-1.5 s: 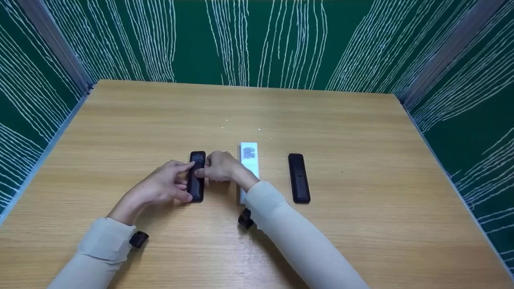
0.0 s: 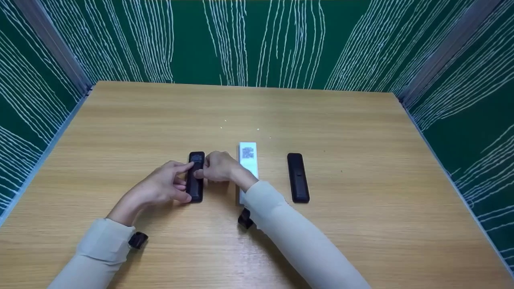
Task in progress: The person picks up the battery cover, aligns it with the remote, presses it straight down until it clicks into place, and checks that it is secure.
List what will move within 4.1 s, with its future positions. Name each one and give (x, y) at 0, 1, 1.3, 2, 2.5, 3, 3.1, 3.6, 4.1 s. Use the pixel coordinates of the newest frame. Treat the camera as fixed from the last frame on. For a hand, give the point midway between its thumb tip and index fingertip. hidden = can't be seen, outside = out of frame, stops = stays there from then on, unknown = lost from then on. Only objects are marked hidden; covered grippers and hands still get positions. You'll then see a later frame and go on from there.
right hand: (210, 173) (212, 175) (212, 176) (211, 184) (211, 186) (212, 183) (212, 182) stops

